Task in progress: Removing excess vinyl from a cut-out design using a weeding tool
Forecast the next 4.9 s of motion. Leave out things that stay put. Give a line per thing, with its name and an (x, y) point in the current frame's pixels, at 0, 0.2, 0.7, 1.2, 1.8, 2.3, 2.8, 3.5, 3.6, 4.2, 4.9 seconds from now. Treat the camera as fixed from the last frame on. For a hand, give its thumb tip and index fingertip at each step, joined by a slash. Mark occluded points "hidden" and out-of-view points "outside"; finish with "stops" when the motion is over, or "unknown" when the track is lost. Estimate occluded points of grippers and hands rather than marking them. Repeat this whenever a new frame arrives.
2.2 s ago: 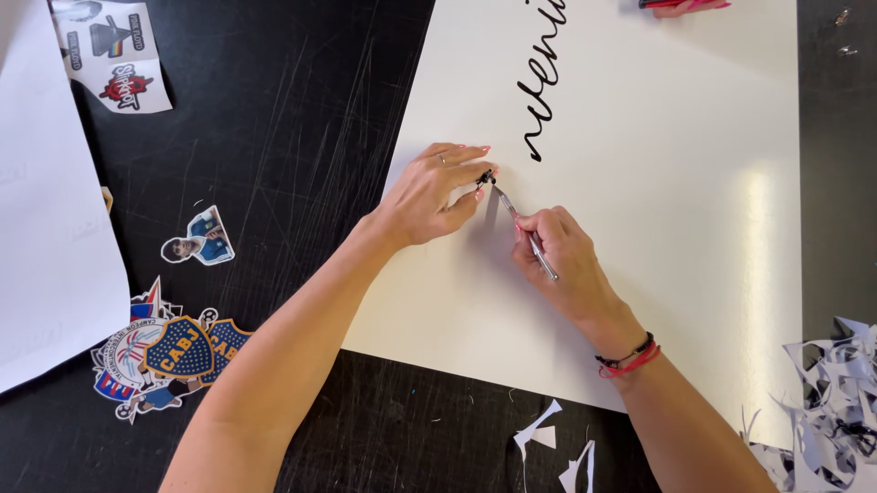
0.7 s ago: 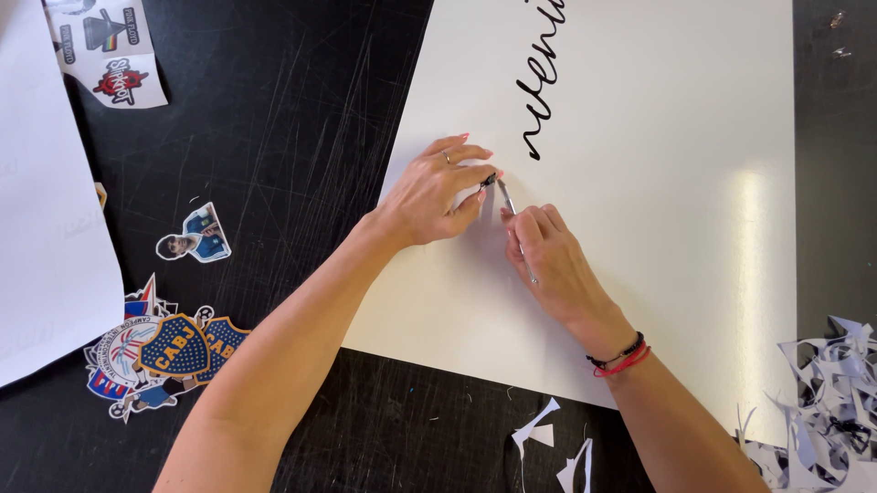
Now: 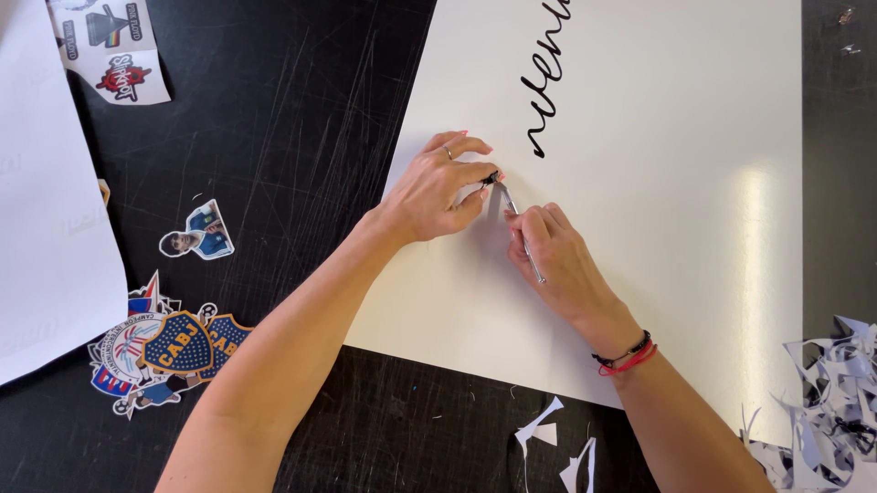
silver craft knife: (518, 223) (519, 224) (530, 228) (526, 228) (571, 213) (602, 193) (588, 200) (582, 201) (581, 201) (566, 203) (556, 207)
wad of black vinyl scraps: (489, 178) (488, 175) (487, 159) (491, 172) (511, 176) (517, 103) (538, 130) stops
left hand: (484, 194)/(494, 179) (486, 191)/(495, 176) (487, 181)/(498, 153) (490, 191)/(497, 174) (497, 169)/(497, 181) (533, 108)/(502, 131) (538, 148)/(542, 129) (538, 145)/(542, 128) (540, 146)/(543, 129) (535, 136)/(539, 119) (539, 143)/(541, 126)
right hand: (514, 235)/(519, 244) (515, 233)/(518, 245) (522, 230)/(522, 227) (516, 231)/(516, 232) (575, 206)/(561, 201) (584, 186)/(583, 182) (575, 197)/(577, 193) (570, 200)/(574, 199) (568, 201)/(571, 199) (552, 196)/(558, 198) (554, 208)/(552, 209)

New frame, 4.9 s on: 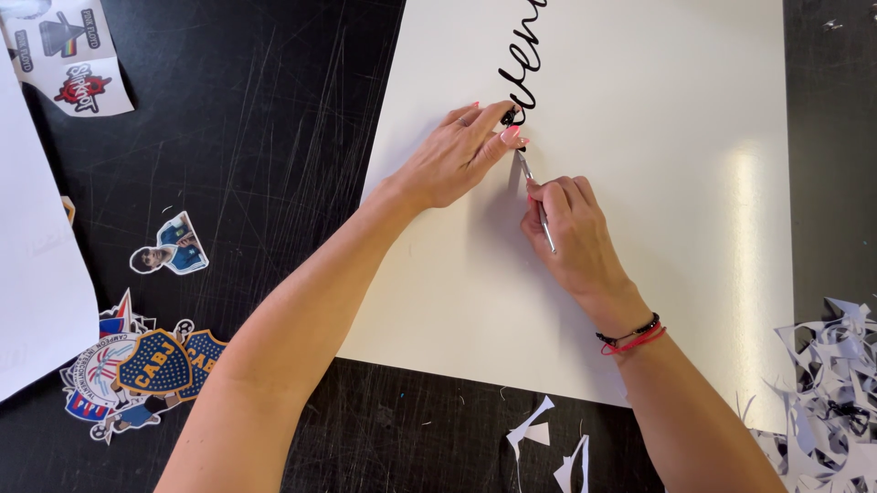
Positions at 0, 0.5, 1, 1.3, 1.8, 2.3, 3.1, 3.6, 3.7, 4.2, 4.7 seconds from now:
silver craft knife: (537, 200) (529, 176) (531, 175) (541, 202) (533, 171) (543, 152) (580, 167) (586, 168) (585, 167) (583, 170) (604, 140)
wad of black vinyl scraps: (510, 116) (516, 127) (519, 119) (520, 113) (521, 113) (520, 92) (533, 114) (538, 147) (543, 145) (529, 104) (498, 53)
left hand: (515, 135)/(518, 118) (523, 147)/(521, 131) (528, 140)/(518, 125) (527, 135)/(528, 113) (528, 138)/(528, 120) (535, 122)/(529, 105) (527, 137)/(521, 135) (526, 147)/(520, 138) (527, 148)/(520, 144) (528, 108)/(509, 112) (504, 56)/(496, 61)
right hand: (535, 202)/(533, 203) (535, 198)/(535, 201) (538, 197)/(539, 202) (538, 201)/(537, 203) (537, 201)/(538, 207) (542, 182)/(542, 187) (581, 163)/(576, 161) (583, 163)/(578, 159) (582, 163)/(577, 160) (581, 162)/(578, 159) (575, 141)/(570, 138)

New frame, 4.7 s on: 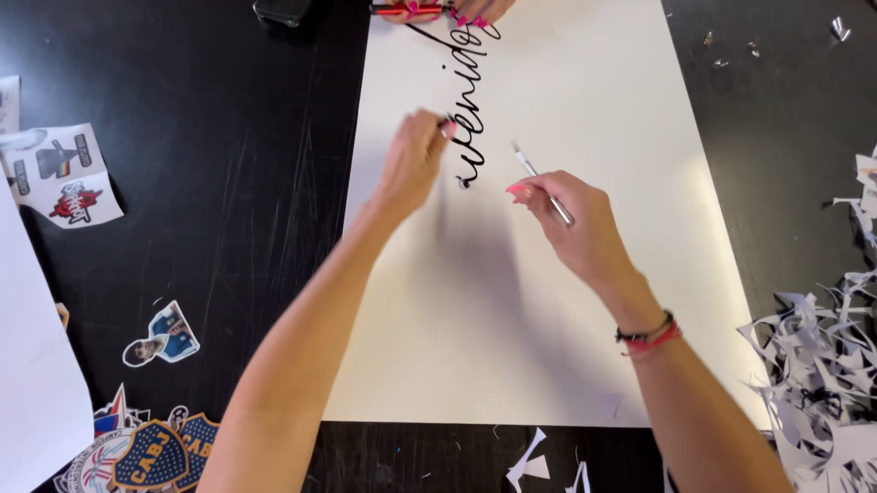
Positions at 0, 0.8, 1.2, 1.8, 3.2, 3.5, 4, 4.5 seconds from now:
silver craft knife: (543, 185) (478, 161) (501, 133) (486, 139) (495, 218) (494, 221) (492, 217) (491, 194)
wad of black vinyl scraps: (444, 125) (440, 136) (453, 135) (449, 188) (443, 180) (443, 179) (447, 186) (448, 178)
left hand: (449, 126)/(443, 130) (447, 138)/(447, 151) (477, 170)/(463, 151) (469, 164)/(455, 191) (460, 185)/(467, 179) (459, 184)/(470, 169) (461, 191)/(473, 179) (464, 180)/(475, 159)
right hand: (518, 189)/(515, 187) (466, 179)/(464, 180) (477, 145)/(481, 147) (456, 175)/(477, 160) (490, 223)/(499, 229) (490, 225)/(499, 233) (492, 226)/(500, 237) (495, 217)/(502, 229)

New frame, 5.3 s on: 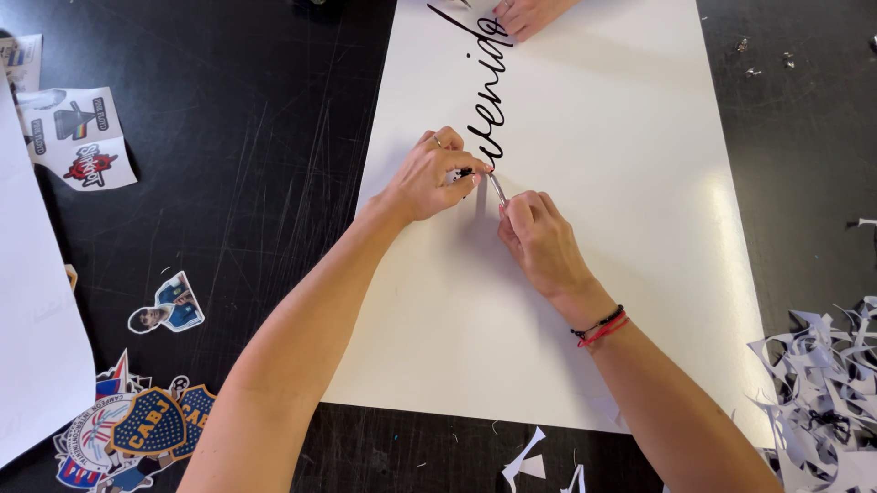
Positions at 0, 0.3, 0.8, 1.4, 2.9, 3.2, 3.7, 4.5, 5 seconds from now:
silver craft knife: (503, 200) (506, 194) (514, 200) (541, 191) (512, 189) (518, 182) (493, 188) (485, 176) (486, 177)
wad of black vinyl scraps: (462, 174) (470, 171) (492, 153) (449, 63) (457, 115) (455, 122) (461, 122) (462, 119) (467, 125)
left hand: (478, 177)/(485, 172) (484, 177)/(493, 166) (492, 174)/(498, 151) (441, 79)/(452, 68) (463, 128)/(465, 115) (462, 128)/(465, 121) (470, 129)/(470, 122) (470, 129)/(472, 113) (480, 136)/(480, 118)
right hand: (506, 215)/(514, 227) (507, 213)/(513, 223) (511, 201)/(517, 201) (539, 194)/(542, 197) (502, 192)/(507, 182) (511, 187)/(516, 185) (496, 196)/(497, 198) (489, 198)/(491, 201) (489, 201)/(491, 204)

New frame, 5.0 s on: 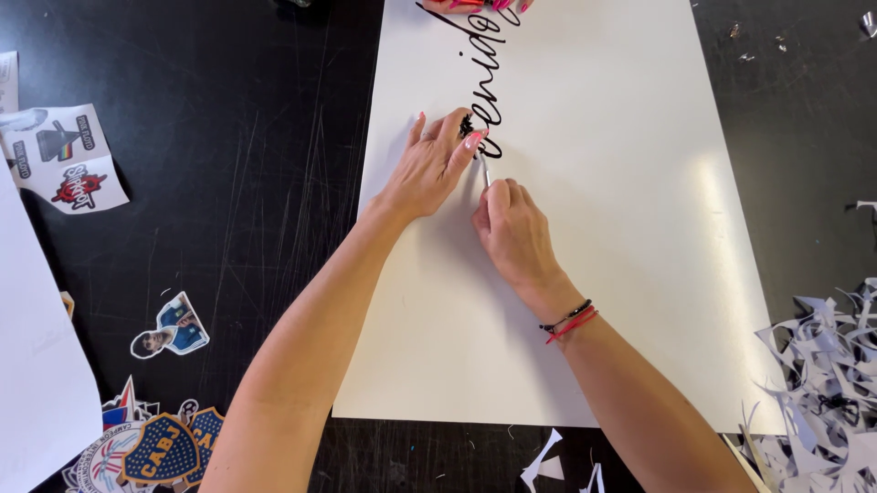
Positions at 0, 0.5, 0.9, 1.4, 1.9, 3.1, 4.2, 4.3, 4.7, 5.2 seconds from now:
wad of black vinyl scraps: (466, 127) (472, 139) (454, 118) (470, 135) (468, 132) (471, 136) (450, 108) (457, 117) (471, 131) (454, 115)
left hand: (480, 139)/(478, 119) (486, 150)/(481, 130) (469, 130)/(466, 109) (480, 144)/(479, 131) (482, 146)/(479, 127) (488, 153)/(478, 133) (462, 131)/(460, 100) (464, 132)/(464, 104) (482, 150)/(474, 124) (464, 131)/(464, 106)

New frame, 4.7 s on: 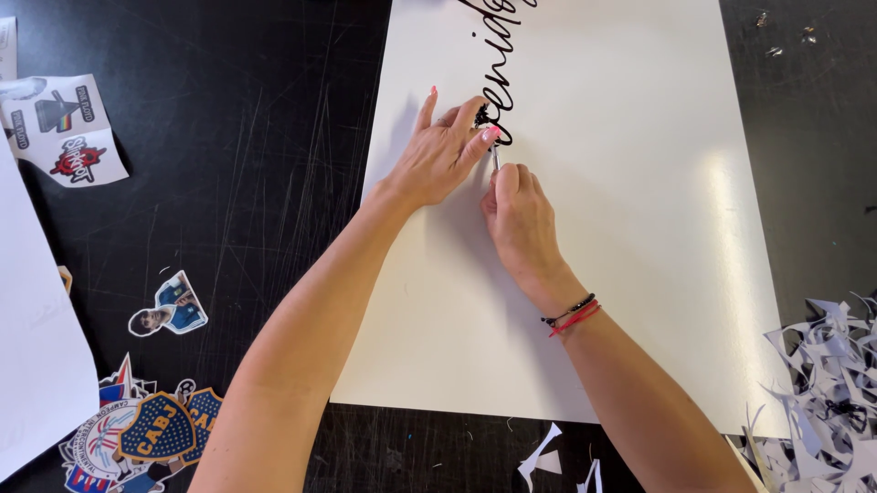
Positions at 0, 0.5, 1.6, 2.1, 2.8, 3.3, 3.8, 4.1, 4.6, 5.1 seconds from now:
silver craft knife: (496, 160) (502, 179) (497, 161) (500, 162) (497, 161) (522, 150) (497, 163) (497, 163) (501, 161) (512, 152)
wad of black vinyl scraps: (482, 115) (465, 97) (480, 115) (481, 110) (481, 112) (500, 109) (477, 102) (477, 107) (481, 110) (489, 102)
left hand: (493, 134)/(485, 107) (475, 114)/(476, 88) (498, 137)/(481, 107) (502, 140)/(483, 100) (492, 131)/(485, 102) (512, 138)/(506, 101) (486, 115)/(483, 95) (491, 118)/(484, 112) (501, 126)/(486, 111) (508, 127)/(497, 103)

